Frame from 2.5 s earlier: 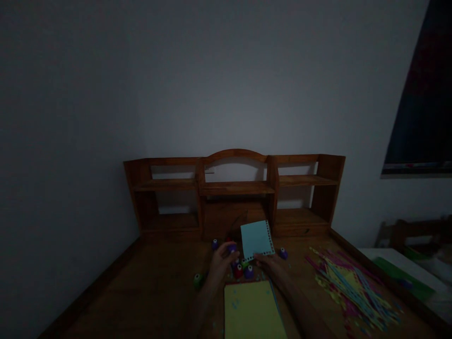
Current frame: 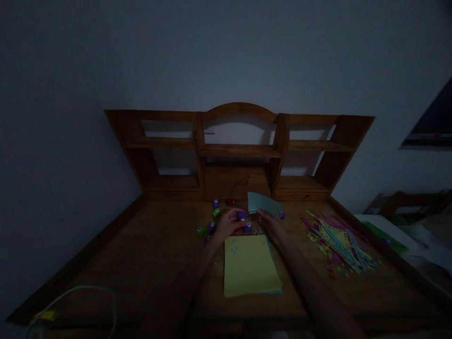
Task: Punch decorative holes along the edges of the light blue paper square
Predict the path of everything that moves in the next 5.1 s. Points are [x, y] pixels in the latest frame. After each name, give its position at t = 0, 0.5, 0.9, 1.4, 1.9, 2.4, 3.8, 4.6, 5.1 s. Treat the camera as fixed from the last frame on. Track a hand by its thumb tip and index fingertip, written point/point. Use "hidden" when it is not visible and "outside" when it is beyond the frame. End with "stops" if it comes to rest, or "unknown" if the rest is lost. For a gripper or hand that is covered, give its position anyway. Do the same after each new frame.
light blue paper square: [265, 205] [262, 206] [261, 207] [254, 208] [254, 203] stops
left hand: [248, 224]/[244, 213] [248, 223]/[245, 211] [248, 223]/[245, 212] [248, 221]/[244, 214] [244, 216]/[243, 214] [245, 217]/[244, 214] stops
right hand: [260, 213]/[260, 213] [258, 213]/[255, 213] [259, 214]/[256, 211] [255, 215]/[254, 214] [252, 216]/[252, 217] [252, 215]/[253, 219] [253, 215]/[254, 215] stops

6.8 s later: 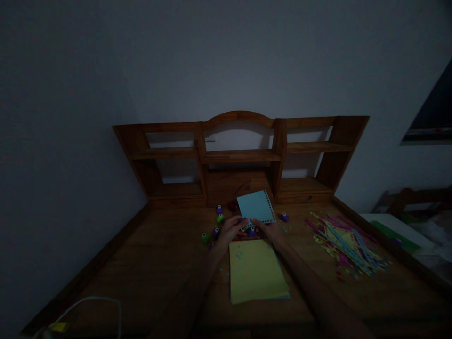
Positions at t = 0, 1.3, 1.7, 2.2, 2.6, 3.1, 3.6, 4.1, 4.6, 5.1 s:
purple craft punch: [244, 221] [243, 222] [239, 221] [239, 221] stops
left hand: [249, 221]/[248, 219] [249, 221]/[247, 219] [241, 216]/[242, 214] [239, 214]/[240, 214] [237, 213]/[241, 215] [235, 210]/[241, 219] [235, 211]/[241, 219] [234, 212]/[238, 213] stops
right hand: [255, 220]/[258, 220] [255, 221]/[258, 223] [256, 220]/[258, 222] [256, 219]/[258, 221] [256, 219]/[258, 221] [256, 219]/[259, 223] [256, 219]/[259, 223] [255, 220]/[258, 222] [254, 228]/[252, 221] [253, 230]/[252, 220]

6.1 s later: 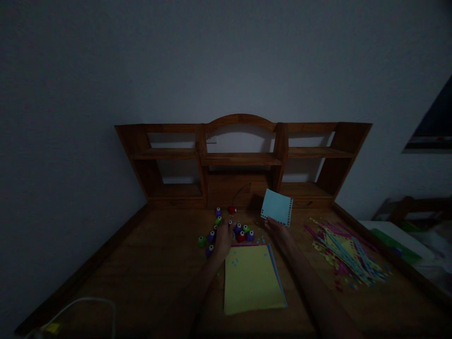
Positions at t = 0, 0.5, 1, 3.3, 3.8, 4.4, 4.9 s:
light blue paper square: [277, 207] [278, 208] [273, 208] hidden [260, 213] [255, 213] [256, 211]
left hand: [235, 224]/[235, 224] [244, 228]/[245, 218] [247, 224]/[246, 216] [249, 228]/[245, 219] [249, 230]/[247, 216] [249, 229]/[248, 223] [247, 225]/[248, 223]

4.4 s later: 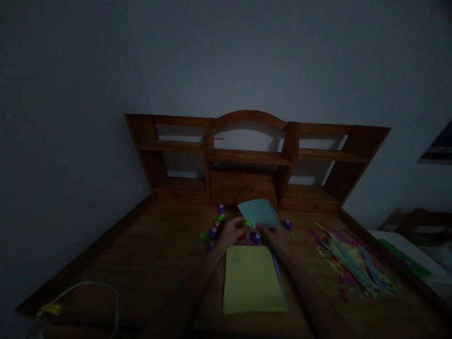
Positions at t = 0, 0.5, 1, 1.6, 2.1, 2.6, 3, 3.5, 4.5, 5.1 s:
left hand: [253, 228]/[252, 222] [250, 224]/[252, 222] [250, 223]/[251, 224] [250, 224]/[251, 225] [250, 224]/[251, 226] [251, 224]/[251, 223] [250, 224]/[250, 222] stops
right hand: [260, 224]/[259, 226] [259, 224]/[260, 227] [259, 224]/[261, 237] [259, 224]/[257, 234] [258, 224]/[256, 233] [257, 224]/[256, 232] [256, 225]/[256, 233] [258, 224]/[259, 236] stops

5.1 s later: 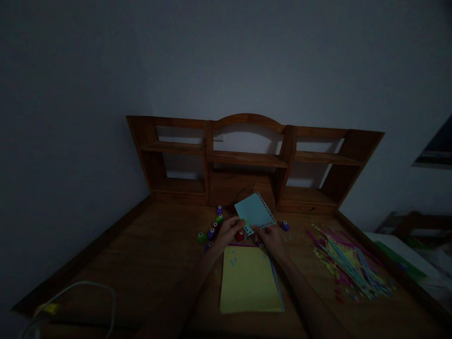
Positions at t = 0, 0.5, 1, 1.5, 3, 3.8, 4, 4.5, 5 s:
light blue paper square: [255, 213] [255, 213] [255, 213] [254, 213] [258, 210] [259, 210] [260, 210] [266, 205] [253, 210]
left hand: [246, 222]/[246, 225] [246, 222]/[247, 222] [246, 223]/[247, 222] [247, 223]/[246, 224] [236, 214]/[237, 213] stops
right hand: [255, 226]/[257, 239] [254, 226]/[257, 239] [255, 227]/[256, 239] [254, 227]/[256, 239] [257, 224]/[257, 238] [257, 223]/[257, 237] [258, 224]/[257, 236] [265, 220]/[262, 228] [260, 224]/[257, 229]

